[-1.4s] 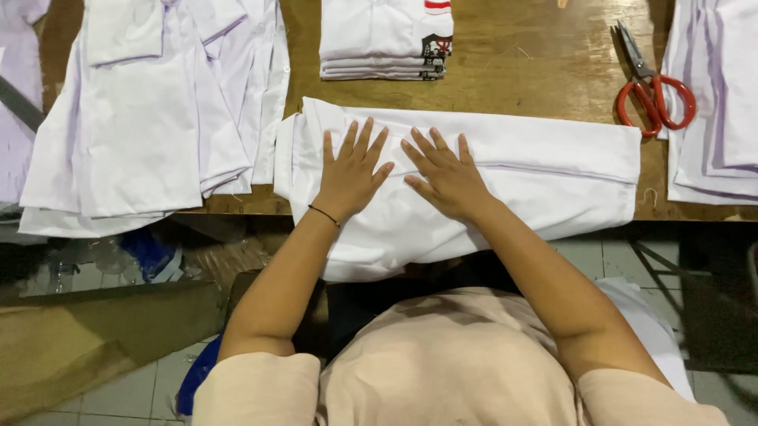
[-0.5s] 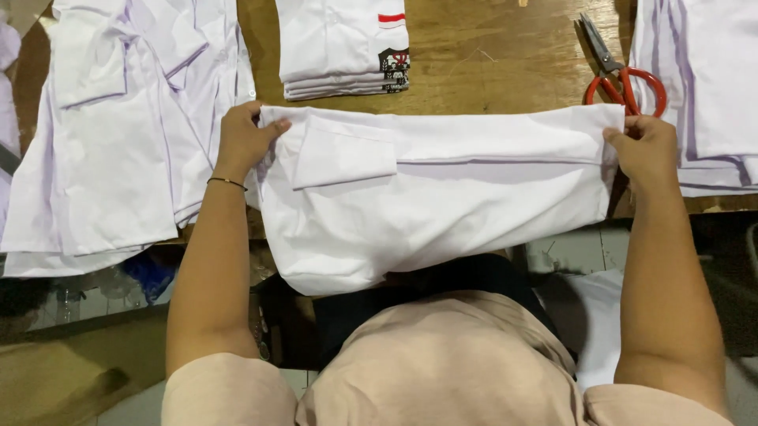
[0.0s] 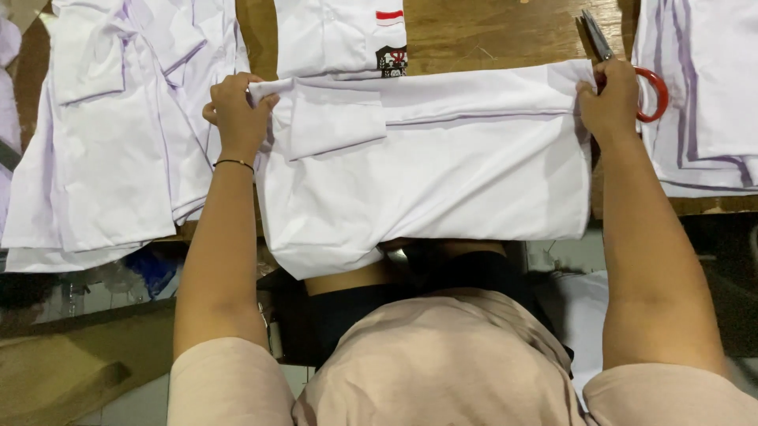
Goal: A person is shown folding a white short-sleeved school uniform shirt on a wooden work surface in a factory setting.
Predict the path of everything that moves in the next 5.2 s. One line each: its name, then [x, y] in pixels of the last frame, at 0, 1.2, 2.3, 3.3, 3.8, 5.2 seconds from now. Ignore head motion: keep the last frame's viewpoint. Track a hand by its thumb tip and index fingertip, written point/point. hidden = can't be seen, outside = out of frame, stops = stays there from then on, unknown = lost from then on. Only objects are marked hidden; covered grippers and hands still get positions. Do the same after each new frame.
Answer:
left hand: [275, 101]/[264, 87] [251, 227]/[250, 233] [269, 233]/[260, 235] [267, 236]/[263, 241] [274, 246]/[273, 245] [269, 213]/[275, 206]
right hand: [583, 83]/[596, 80] [595, 224]/[605, 229] [537, 198]/[554, 167] [533, 178]/[562, 142] [571, 201]/[577, 171] [614, 214]/[591, 197]

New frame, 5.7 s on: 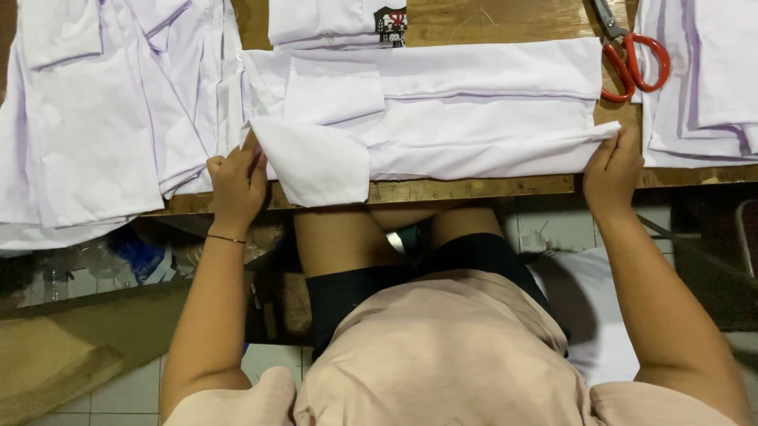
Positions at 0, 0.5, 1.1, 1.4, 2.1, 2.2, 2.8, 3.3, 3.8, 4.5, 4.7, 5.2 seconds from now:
white short-sleeved uniform shirt: [420, 114] [424, 110] [423, 109] [423, 110] [424, 113] [421, 114] [409, 118] [403, 121] [403, 124] [409, 128] [400, 129] [408, 122]
left hand: [260, 156]/[260, 167] [265, 142]/[256, 108] [264, 124]/[255, 126] [260, 122]/[250, 123] [269, 124]/[260, 125] [268, 125]/[258, 119] [255, 127]/[252, 125] [263, 134]/[276, 132] [269, 97]/[272, 96] [279, 98]/[262, 81] [301, 105]/[299, 87] [308, 120]/[287, 86]
right hand: [617, 135]/[610, 145] [595, 130]/[596, 133] [582, 116]/[602, 119] [591, 120]/[601, 125] [579, 127]/[594, 132] [582, 127]/[605, 129] [377, 150]/[363, 120] [351, 119]/[335, 112] [357, 128]/[343, 123] [371, 124]/[338, 123] [347, 133]/[322, 115] [346, 183]/[347, 142]

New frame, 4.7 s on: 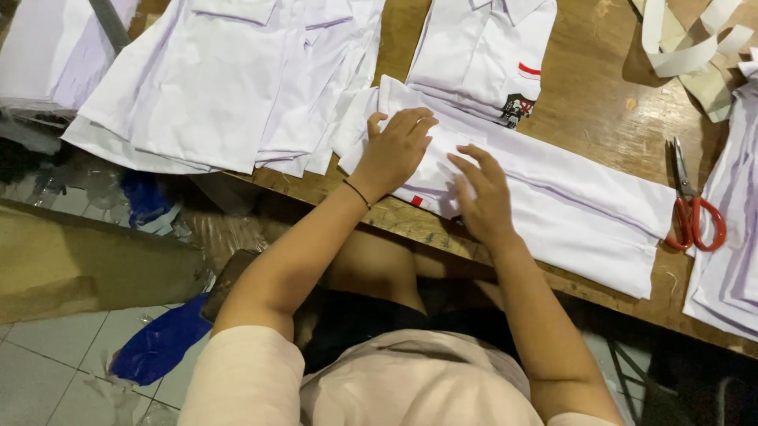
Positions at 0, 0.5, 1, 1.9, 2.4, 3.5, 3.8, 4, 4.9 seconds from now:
white short-sleeved uniform shirt: [507, 193] [510, 190] [515, 190] [511, 196] [512, 197] [516, 194] [516, 194] [516, 194] [523, 198]
left hand: [428, 137]/[433, 122] [424, 152]/[415, 116] [436, 158]/[426, 125] [378, 110]/[383, 90] [386, 108]/[396, 105] [359, 77]/[370, 68] [454, 172]/[461, 148] [451, 189]/[456, 160] [358, 193]/[346, 191]
right hand: [464, 177]/[448, 154] [436, 218]/[446, 183] [448, 183]/[464, 154] [447, 202]/[461, 171] stops

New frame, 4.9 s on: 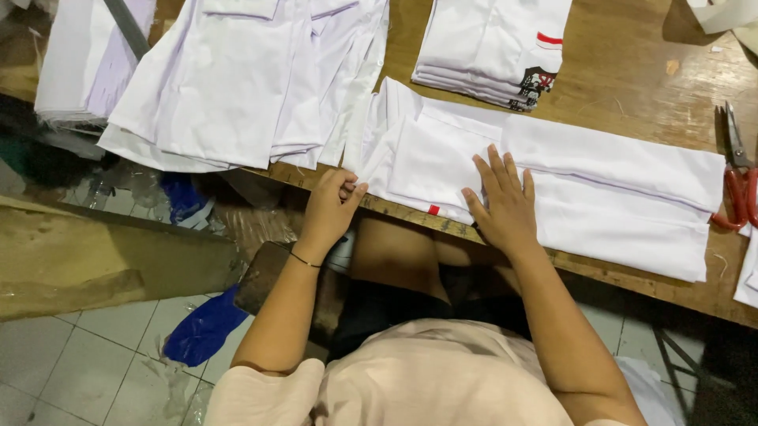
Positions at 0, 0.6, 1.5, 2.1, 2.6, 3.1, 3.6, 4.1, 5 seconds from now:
left hand: [367, 186]/[356, 184] [363, 188]/[363, 190] [359, 189]/[356, 201] [357, 190]/[349, 191] [359, 194]/[356, 182] [617, 218]/[623, 193] [675, 180]/[665, 158] [704, 190]/[693, 163] [647, 142]/[631, 131]
right hand: [463, 190]/[475, 160] [373, 164]/[368, 136] [373, 168]/[365, 142] [411, 175]/[418, 137] [474, 185]/[481, 151] [705, 227]/[735, 223] [696, 211]/[696, 217] [710, 198]/[701, 214] [622, 233]/[663, 196]

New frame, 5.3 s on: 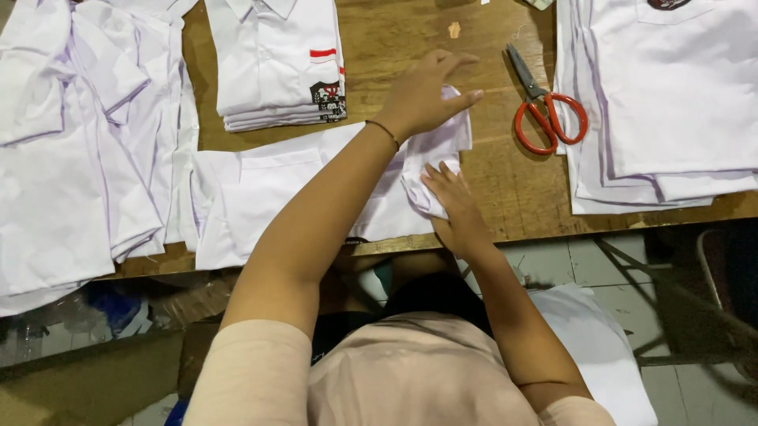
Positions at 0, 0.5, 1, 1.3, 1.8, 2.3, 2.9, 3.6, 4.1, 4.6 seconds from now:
white short-sleeved uniform shirt: [338, 189] [336, 193] [330, 192] stops
left hand: [483, 94]/[478, 64] [417, 123]/[436, 111] [401, 160]/[414, 155] [402, 166]/[412, 159] [403, 166]/[408, 164] [404, 169]/[407, 165] [412, 164]/[410, 160] [460, 159]/[447, 124] [454, 149]/[456, 124] [436, 210]/[433, 176]
right hand: [435, 214]/[421, 177] [457, 225]/[424, 191] [448, 191]/[432, 178] [432, 179]/[427, 164] [438, 176]/[436, 163] [432, 166]/[435, 153] [400, 220]/[411, 183] [394, 229]/[410, 187] [410, 221]/[412, 192] [438, 170]/[452, 163]

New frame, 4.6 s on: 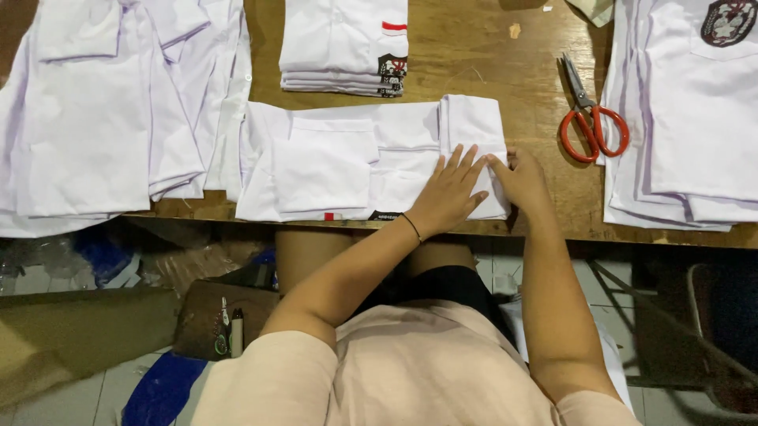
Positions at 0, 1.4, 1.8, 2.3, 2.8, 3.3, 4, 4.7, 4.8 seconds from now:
white short-sleeved uniform shirt: [371, 161] [295, 137] [297, 151] [294, 149] [287, 147] [289, 148] [294, 153] stops
left hand: [485, 194]/[485, 161] [289, 114]/[301, 103] [266, 140]/[266, 121] [251, 148]/[244, 125] [233, 140]/[240, 121] [240, 147]/[245, 130] [289, 155]/[265, 121] [280, 143]/[263, 112] [258, 165]/[229, 134]
right hand: [487, 158]/[498, 154] [276, 167]/[290, 156] [353, 210]/[338, 174] [353, 209]/[335, 203] [344, 222]/[323, 210] [338, 228]/[322, 213] [325, 184]/[342, 131] [347, 183]/[380, 138] [355, 166]/[382, 141]

